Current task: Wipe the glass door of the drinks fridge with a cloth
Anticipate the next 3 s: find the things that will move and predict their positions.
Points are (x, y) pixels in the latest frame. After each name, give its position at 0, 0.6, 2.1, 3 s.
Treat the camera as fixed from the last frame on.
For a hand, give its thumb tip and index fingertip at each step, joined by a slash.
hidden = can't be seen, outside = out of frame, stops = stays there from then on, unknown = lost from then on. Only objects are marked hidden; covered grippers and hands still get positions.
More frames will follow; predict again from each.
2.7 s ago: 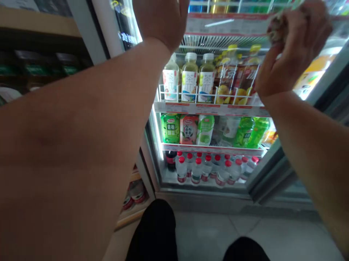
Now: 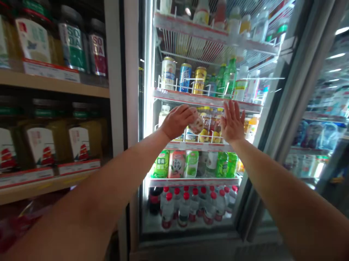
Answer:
crumpled beige patterned cloth: (195, 121) (192, 102) (199, 86) (196, 113)
left hand: (191, 119)/(199, 117) (195, 112)/(201, 102) (193, 102)/(204, 83) (185, 119)/(199, 109)

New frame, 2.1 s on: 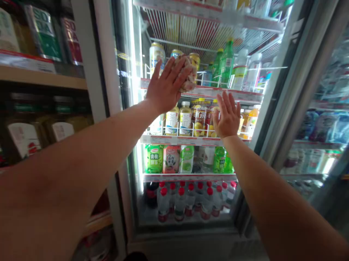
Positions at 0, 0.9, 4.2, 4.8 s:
crumpled beige patterned cloth: (187, 73) (185, 105) (208, 95) (213, 100)
left hand: (182, 92)/(191, 70) (173, 112)/(188, 100) (164, 120)/(165, 98) (167, 121)/(167, 100)

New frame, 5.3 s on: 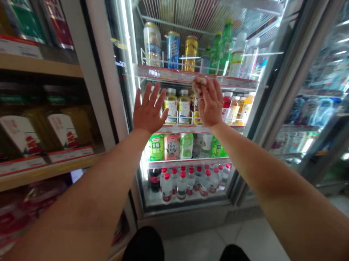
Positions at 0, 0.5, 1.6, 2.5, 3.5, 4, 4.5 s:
crumpled beige patterned cloth: (200, 86) (185, 90) (181, 109) (185, 109) (191, 105) stops
left hand: (168, 110)/(167, 90) (169, 110)/(166, 90) (161, 109)/(163, 85) stops
right hand: (201, 99)/(198, 87) (187, 102)/(182, 89) (188, 119)/(180, 107) (189, 122)/(184, 107) (194, 119)/(189, 106) (191, 122)/(188, 109) (194, 120)/(188, 110)

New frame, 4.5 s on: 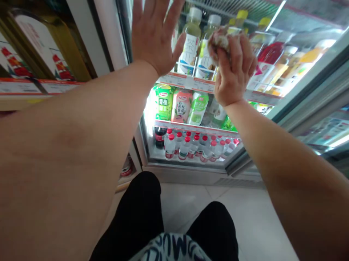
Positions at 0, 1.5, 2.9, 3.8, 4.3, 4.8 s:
crumpled beige patterned cloth: (221, 44) (253, 32) (239, 51) (220, 72) (257, 12) (227, 43)
left hand: (174, 47)/outside (173, 41)/outside (170, 44)/outside (172, 47)/outside (177, 39)/outside (178, 34)/outside
right hand: (218, 68)/(213, 49) (245, 58)/(251, 31) (233, 73)/(234, 49) (218, 92)/(213, 75) (240, 46)/(251, 9) (224, 71)/(219, 47)

